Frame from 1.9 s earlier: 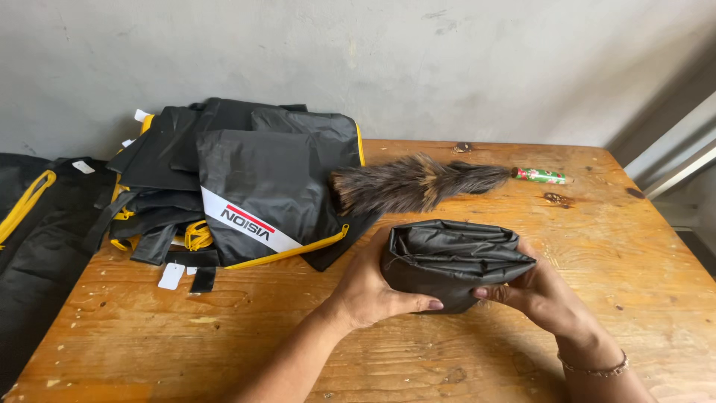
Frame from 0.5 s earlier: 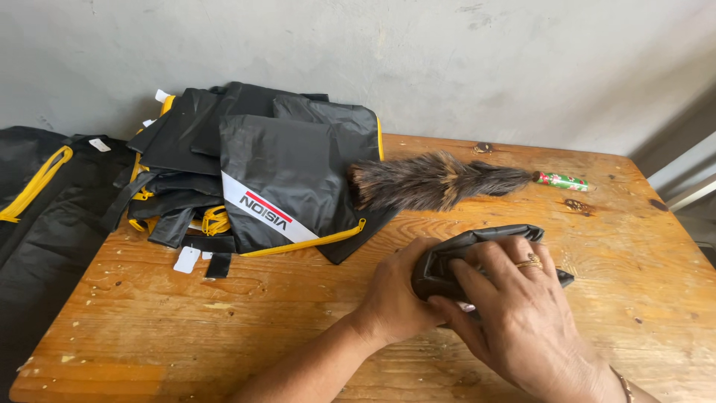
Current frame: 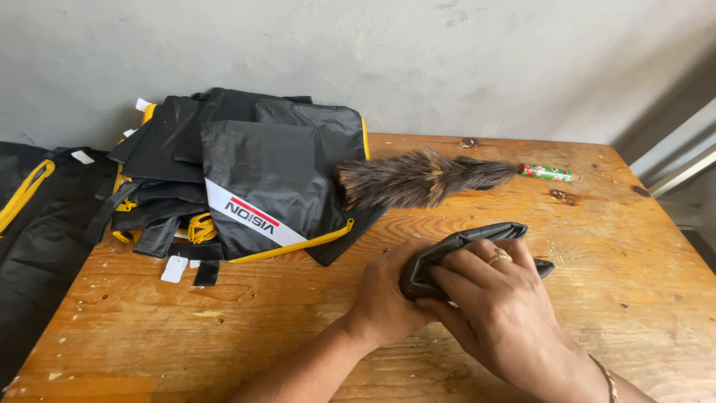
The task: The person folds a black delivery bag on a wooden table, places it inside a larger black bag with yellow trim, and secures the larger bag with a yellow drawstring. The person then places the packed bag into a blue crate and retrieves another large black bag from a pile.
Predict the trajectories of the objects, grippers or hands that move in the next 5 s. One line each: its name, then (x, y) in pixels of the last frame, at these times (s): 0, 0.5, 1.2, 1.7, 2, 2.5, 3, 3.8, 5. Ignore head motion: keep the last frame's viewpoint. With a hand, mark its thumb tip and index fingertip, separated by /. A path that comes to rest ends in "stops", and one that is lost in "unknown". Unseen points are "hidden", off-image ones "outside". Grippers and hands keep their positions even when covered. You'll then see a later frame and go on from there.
folded black fabric bundle: (459, 260) (460, 268) (472, 269) (469, 279) (453, 278) (433, 276) (429, 275) (434, 283) (440, 286)
left hand: (440, 297)/(440, 259) (461, 298)/(444, 255) (458, 293)/(442, 249) (456, 268)/(427, 237) (443, 273)/(373, 222) (475, 327)/(464, 266) (470, 328)/(461, 269) (470, 326)/(461, 276) (471, 270)/(440, 234)
right hand: (420, 295)/(431, 287) (475, 294)/(474, 268) (507, 287)/(502, 203) (473, 185)/(496, 220) (449, 198)/(472, 231) (430, 211)/(453, 232) (426, 209)/(448, 224) (413, 242)/(410, 206) (444, 239)/(451, 206)

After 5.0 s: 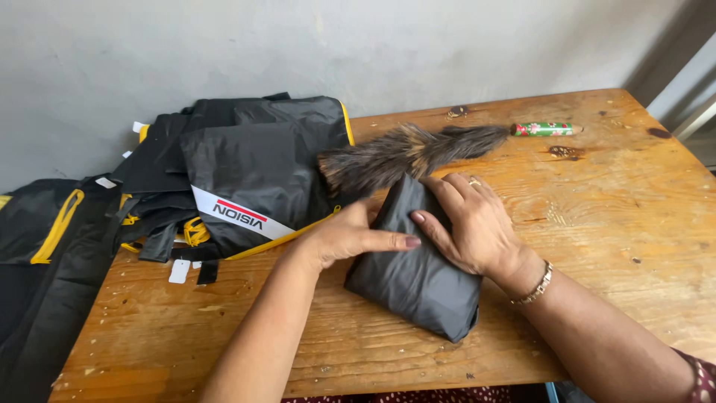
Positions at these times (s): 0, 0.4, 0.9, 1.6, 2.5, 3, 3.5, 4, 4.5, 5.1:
folded black fabric bundle: (416, 263) (421, 223) (399, 216) (462, 259) (421, 249) (426, 254) (423, 258) (429, 264) (412, 279) (417, 285)
left hand: (434, 243)/(416, 211) (402, 222)/(390, 195) (396, 248)/(347, 199) (393, 332)/(378, 197) (419, 277)/(393, 223) (433, 294)/(400, 239) (433, 285)/(401, 249) (428, 259)/(401, 233) (398, 229)/(380, 234) (390, 233)/(372, 218)
right hand: (417, 215)/(423, 181) (469, 195)/(491, 110) (433, 236)/(435, 188) (483, 291)/(478, 221) (430, 283)/(427, 240) (429, 294)/(428, 240) (438, 288)/(452, 243) (469, 206)/(471, 222) (397, 279)/(404, 210) (391, 277)/(410, 216)

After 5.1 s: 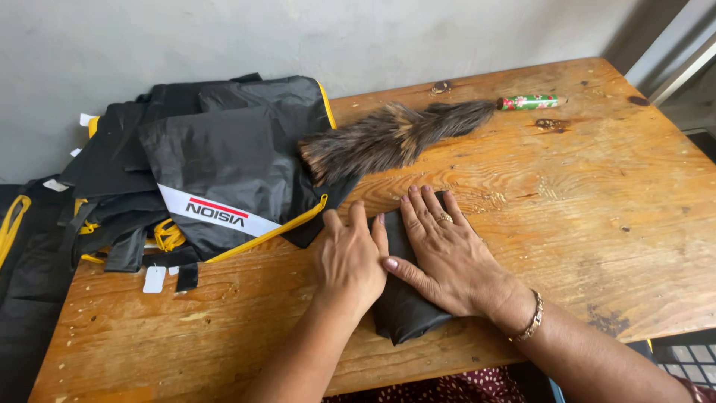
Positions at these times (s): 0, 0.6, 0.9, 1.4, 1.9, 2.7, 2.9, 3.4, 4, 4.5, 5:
folded black fabric bundle: (414, 271) (415, 271) (420, 273) (430, 265) (429, 262) (424, 268) stops
left hand: (382, 219)/(361, 204) (426, 249)/(418, 203) (427, 275)/(411, 213) (444, 291)/(416, 206) (450, 320)/(407, 214) (449, 319)/(421, 208) (453, 314)/(424, 204) (445, 318)/(407, 214) (445, 318)/(409, 215) (446, 316)/(408, 213) (448, 319)/(403, 216)
right hand: (386, 265)/(402, 200) (398, 261)/(400, 200) (417, 232)/(418, 187) (383, 280)/(384, 210) (440, 210)/(452, 170) (397, 239)/(417, 174) (383, 261)/(382, 202) (383, 266)/(398, 196) (368, 283)/(378, 205) (408, 233)/(414, 181) (420, 211)/(431, 164)

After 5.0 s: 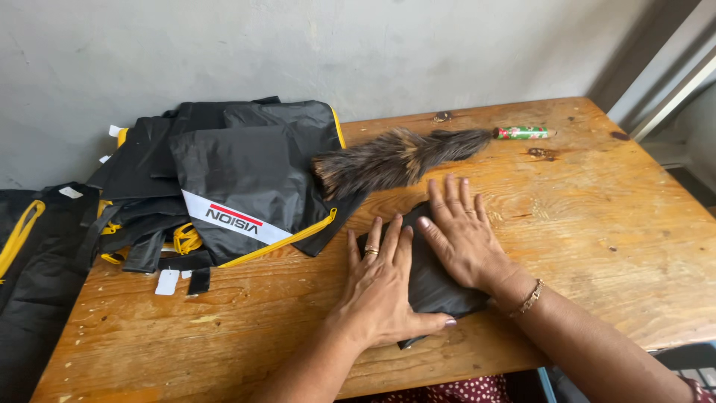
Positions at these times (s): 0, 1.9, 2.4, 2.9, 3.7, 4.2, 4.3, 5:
folded black fabric bundle: (425, 272) (442, 246) (443, 250) (453, 262) (459, 255) (428, 259) (424, 259) (397, 271)
left hand: (450, 325)/(407, 227) (412, 285)/(397, 231) (417, 289)/(399, 235) (407, 300)/(408, 250) (414, 288)/(399, 255) (408, 289)/(385, 273) (406, 289)/(385, 270) (344, 315)/(384, 285)
right hand: (422, 223)/(432, 181) (455, 340)/(467, 317) unknown

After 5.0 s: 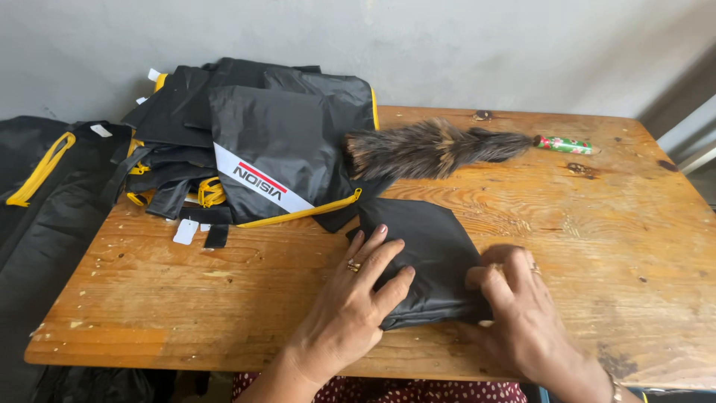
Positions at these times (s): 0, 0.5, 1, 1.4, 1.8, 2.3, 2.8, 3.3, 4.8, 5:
folded black fabric bundle: (421, 263) (408, 263) (413, 270) (397, 264) (398, 266) (407, 275) (414, 273) (418, 280) (408, 271) (407, 262)
left hand: (360, 296)/(407, 274) (405, 324)/(405, 272) (428, 317)/(386, 224) (381, 274)/(382, 233) (422, 325)/(381, 234) (425, 325)/(381, 230) (462, 333)/(428, 222) (458, 341)/(428, 228) (455, 361)/(421, 230) (456, 333)/(438, 228)
right hand: (449, 328)/(470, 280) (440, 320)/(418, 275) (441, 292)/(434, 232) (394, 304)/(402, 221) (391, 300)/(400, 221) (415, 249)/(410, 206) (415, 243)/(408, 209) (419, 235)/(413, 200) (423, 280)/(421, 221) (396, 286)/(403, 216)

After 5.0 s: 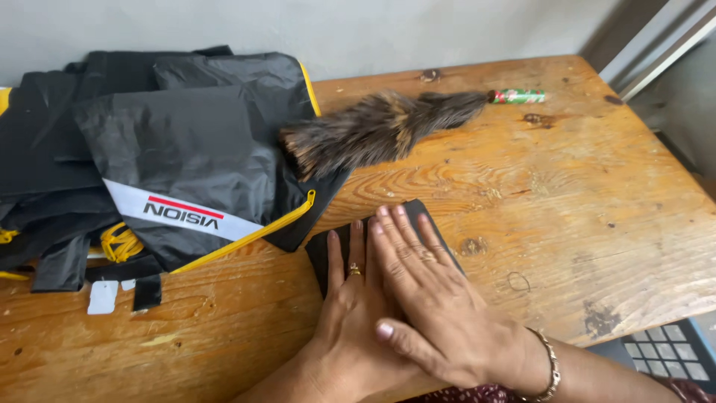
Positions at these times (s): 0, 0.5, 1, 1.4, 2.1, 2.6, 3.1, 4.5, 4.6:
folded black fabric bundle: (386, 280) (387, 284) (404, 285) (391, 285) (386, 286) (388, 286) (383, 283) (419, 285) (418, 287)
black VISION pouch with yellow zipper: (188, 174) (188, 174) (188, 174) (188, 174) (199, 173) (182, 181) (162, 235) (229, 281) (231, 280)
left hand: (452, 337)/(413, 230) (452, 342)/(407, 226) (440, 349)/(394, 242) (442, 352)/(399, 227) (277, 236)/(285, 230) (265, 220)/(269, 220) (244, 222)/(243, 220) (335, 269)/(341, 266) (340, 274)/(343, 268)
right hand: (382, 323)/(372, 230) (384, 304)/(375, 226) (428, 276)/(423, 206) (402, 297)/(389, 230) (398, 296)/(379, 235) (400, 297)/(383, 234) (405, 299)/(379, 240) (457, 349)/(439, 249) (454, 351)/(436, 253)

